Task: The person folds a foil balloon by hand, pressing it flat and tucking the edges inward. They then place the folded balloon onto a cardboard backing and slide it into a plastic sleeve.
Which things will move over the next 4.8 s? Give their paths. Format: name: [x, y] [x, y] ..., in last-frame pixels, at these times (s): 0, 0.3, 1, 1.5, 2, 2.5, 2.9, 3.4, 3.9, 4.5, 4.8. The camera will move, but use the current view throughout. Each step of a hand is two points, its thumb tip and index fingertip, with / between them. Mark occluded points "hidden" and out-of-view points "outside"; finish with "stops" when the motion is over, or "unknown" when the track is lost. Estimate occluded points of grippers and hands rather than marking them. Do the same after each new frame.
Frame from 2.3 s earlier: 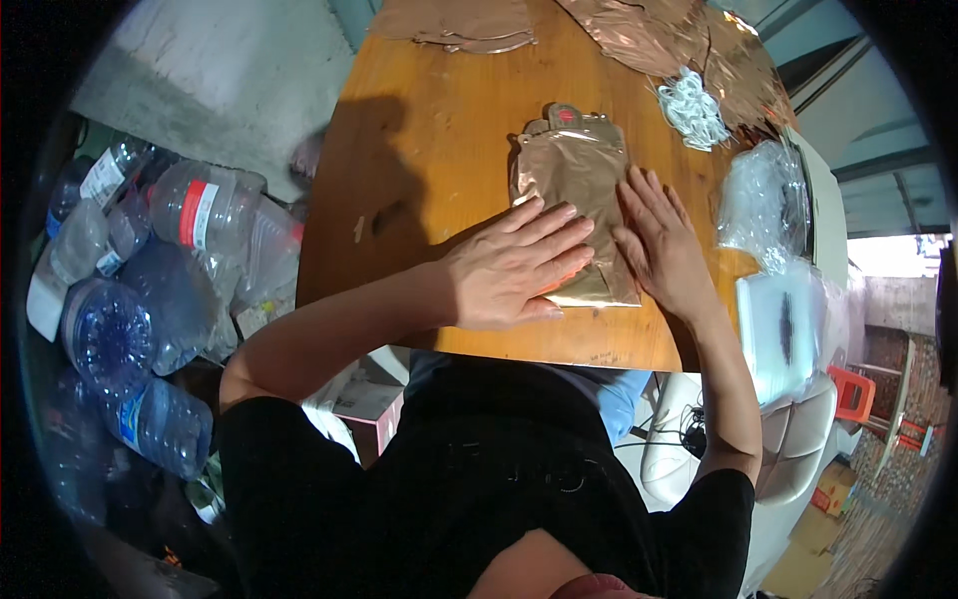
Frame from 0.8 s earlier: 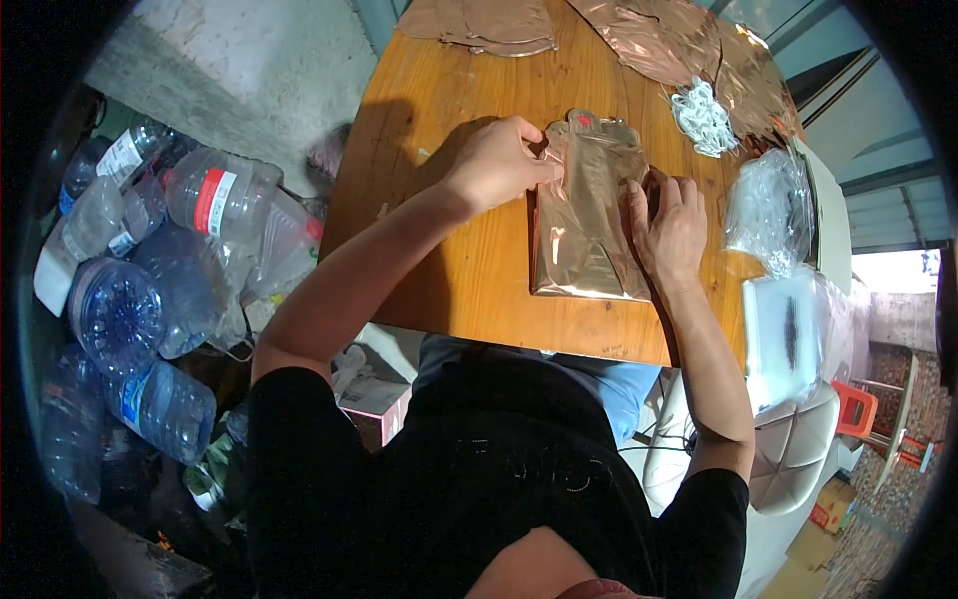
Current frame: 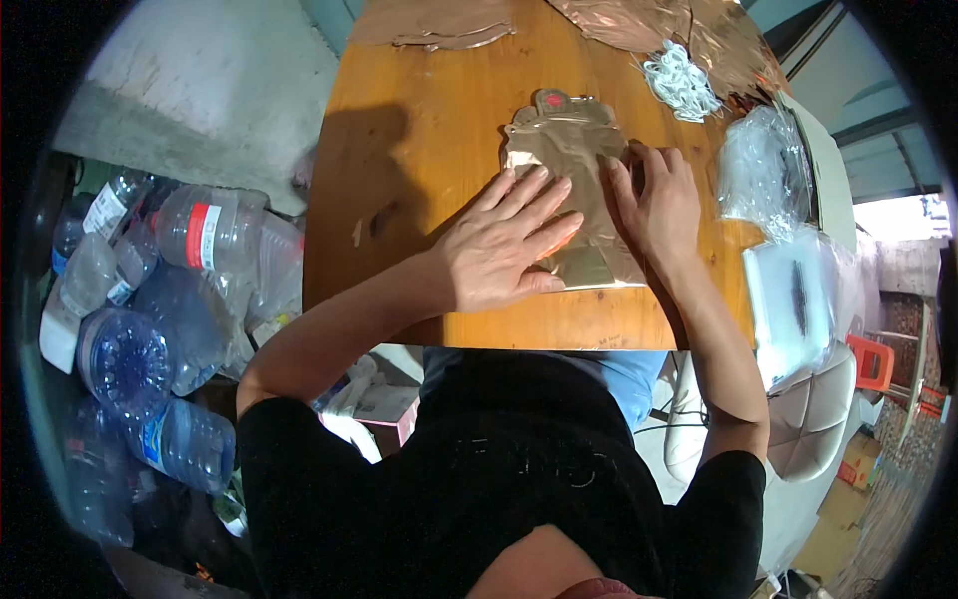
right hand: [620, 158]/[637, 148] [642, 145]/[641, 171] [612, 169]/[610, 167] [612, 162]/[613, 160] [627, 194]/[627, 158] [613, 208]/[599, 165] [623, 191]/[609, 160] [606, 167]/[604, 168] [599, 148]/[595, 159] [593, 151]/[579, 134] [606, 136]/[601, 98]

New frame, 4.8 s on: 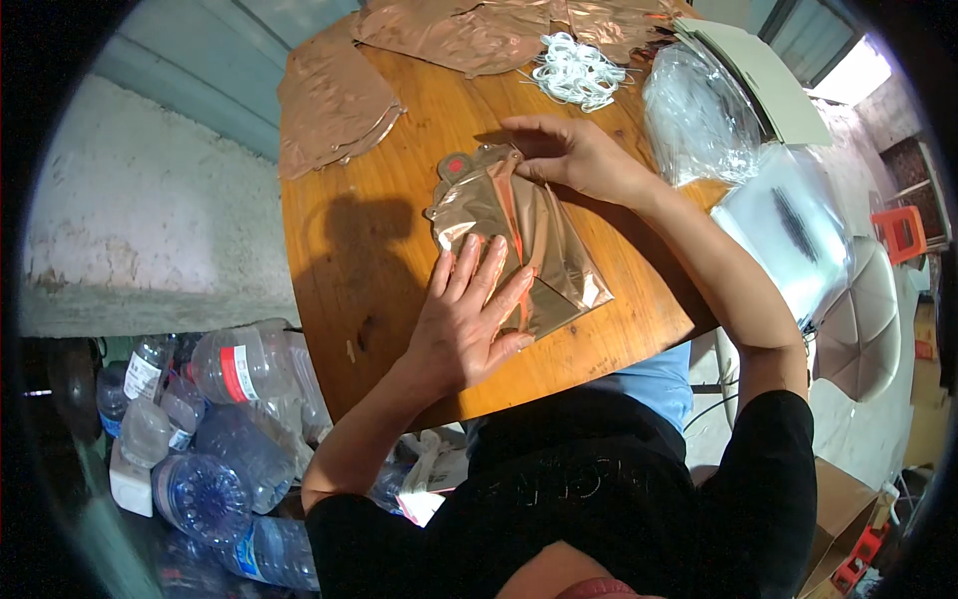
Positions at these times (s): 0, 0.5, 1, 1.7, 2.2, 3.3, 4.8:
rose gold foil balloon: [515, 241] [511, 241] [514, 239] [510, 199] [570, 305] [572, 304] [560, 286]
left hand: [523, 339]/[526, 269] [526, 339]/[526, 270] [522, 331]/[525, 268] [457, 239]/[454, 232] [568, 284]/[587, 232] [586, 294]/[615, 251] [528, 347]/[520, 337]
right hand: [523, 168]/[504, 132] [568, 297]/[537, 236] [543, 195]/[548, 192] [578, 206]/[586, 196] [633, 298]/[617, 289] [641, 331]/[607, 329] [646, 320]/[622, 295]

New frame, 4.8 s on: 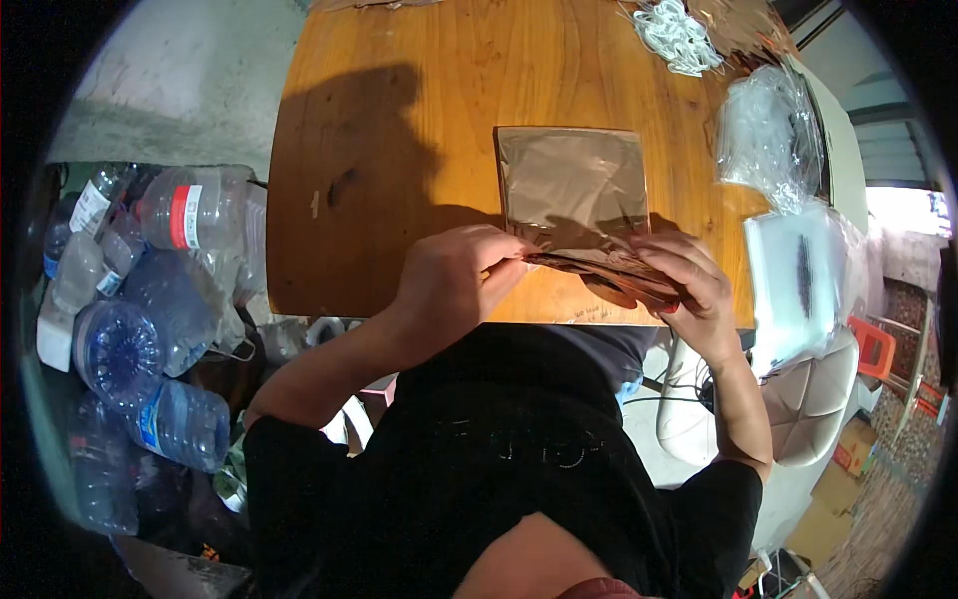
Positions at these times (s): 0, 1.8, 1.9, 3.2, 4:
rose gold foil balloon: [578, 217] [570, 207] [571, 207] [569, 205] [578, 192]
left hand: [520, 265]/[515, 251] [598, 352]/[624, 255] [599, 344]/[622, 248] [595, 338]/[617, 251] [603, 291]/[605, 237]
right hand: [645, 290]/[637, 254] [641, 242]/[653, 240] [641, 243]/[653, 241] [636, 284]/[630, 220] [635, 276]/[631, 246]

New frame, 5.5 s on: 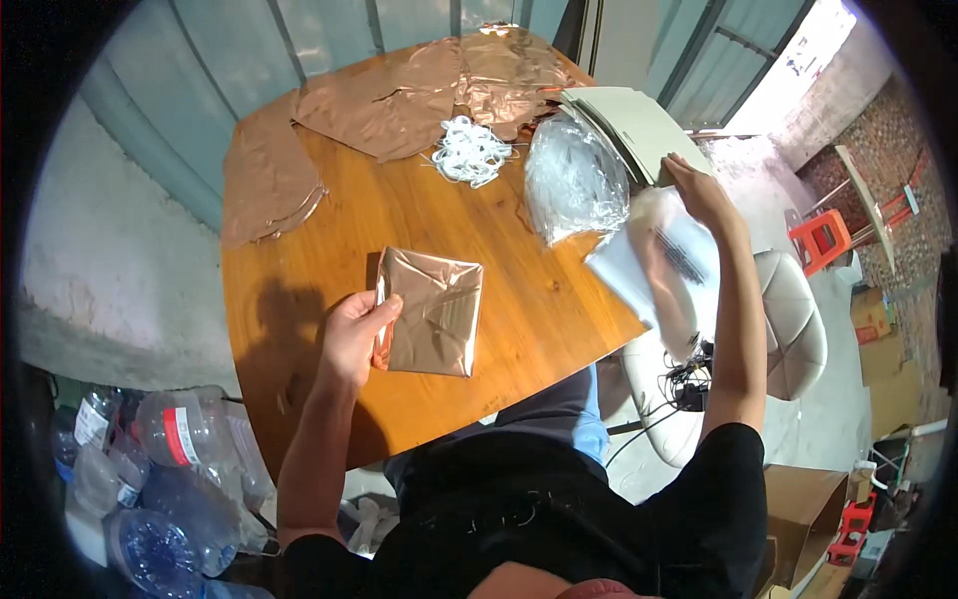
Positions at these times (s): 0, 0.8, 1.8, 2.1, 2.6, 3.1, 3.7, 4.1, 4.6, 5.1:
rose gold foil balloon: [430, 311] [308, 261] [314, 258] [349, 272] [371, 323] [373, 343] [392, 303] [449, 335] stops
cardboard backing card: [641, 132] [612, 129] [444, 340] stops
small coil of white string: hidden hidden [478, 306] [468, 337] [476, 331] [473, 333] [472, 330] hidden hidden hidden
left hand: [397, 296]/[387, 320] [266, 288]/[285, 281] [263, 284]/[278, 269] [297, 284]/[313, 282] [320, 331]/[333, 333] [322, 349]/[335, 351] [337, 307]/[356, 323] [398, 327]/[405, 339] [409, 333]/[410, 345] [406, 317]/[417, 335]
right hand: [673, 194]/[662, 161] [646, 227]/[624, 194] [508, 300]/[488, 294] [511, 339]/[483, 332] [534, 288]/[534, 281] [505, 363]/[497, 354] [477, 368]/[477, 311] [546, 336]/[548, 304] [484, 379]/[460, 282] [489, 380]/[458, 289]

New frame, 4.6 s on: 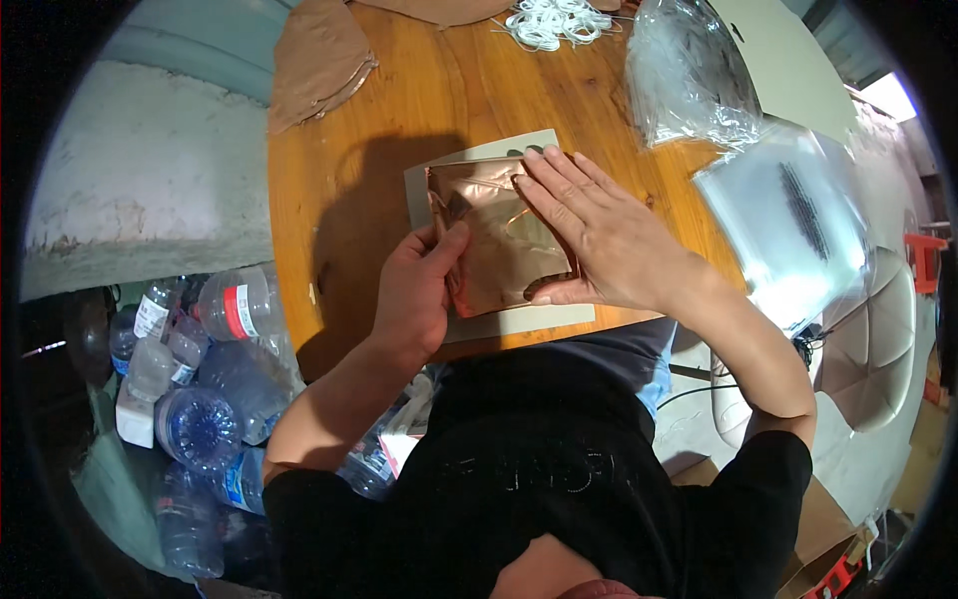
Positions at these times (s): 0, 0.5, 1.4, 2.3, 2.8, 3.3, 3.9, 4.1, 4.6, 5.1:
left hand: [459, 225]/[461, 239] [458, 206]/[473, 227] [469, 174]/[458, 189] [470, 180]/[456, 166] [472, 182]/[451, 162] [472, 253]/[447, 220] [474, 280]/[435, 200] [460, 237]/[444, 200] [463, 216]/[447, 204] [505, 315]/[516, 213]

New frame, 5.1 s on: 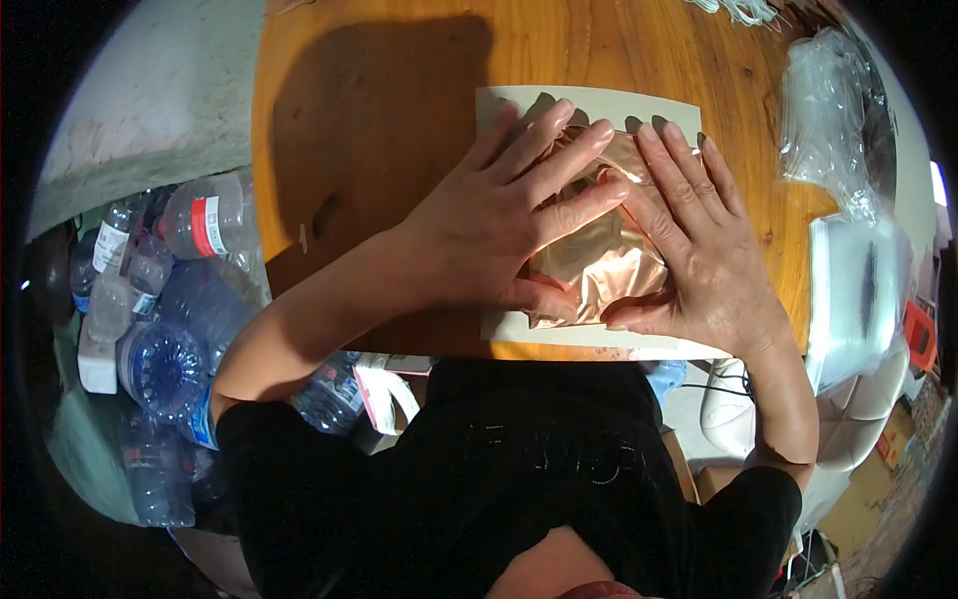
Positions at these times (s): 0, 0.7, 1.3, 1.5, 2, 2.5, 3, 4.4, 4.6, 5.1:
rose gold foil balloon: [596, 226] [604, 227] [595, 221] [598, 221] [604, 217] [613, 217] [616, 193] [480, 157] [480, 157] [389, 161]
cardboard backing card: [585, 219] [585, 219] [585, 219] [585, 219] [585, 219] [592, 216] [607, 179] [505, 152] [506, 155] [423, 159]
clear plastic sleeve: [858, 297] [858, 297] [858, 297] [858, 297] [858, 297] [858, 297] [858, 297] [853, 278] [860, 288] [670, 224]
left hand: [563, 305]/[609, 185] [531, 361]/[588, 309] [538, 352]/[528, 343] [580, 313]/[607, 246] [570, 320]/[598, 225] [580, 310]/[602, 220] [549, 279]/[540, 141] [418, 210]/[430, 199] [415, 214]/[429, 203] [353, 254]/[366, 226]
right hand: [620, 314]/[611, 174] [613, 329]/[616, 177] [617, 311]/[613, 167] [618, 303]/[613, 165] [612, 257]/[617, 142] [634, 148]/[671, 78] [690, 139]/[690, 126] [838, 310]/[856, 286] [850, 334]/[861, 322] [657, 246]/[666, 224]

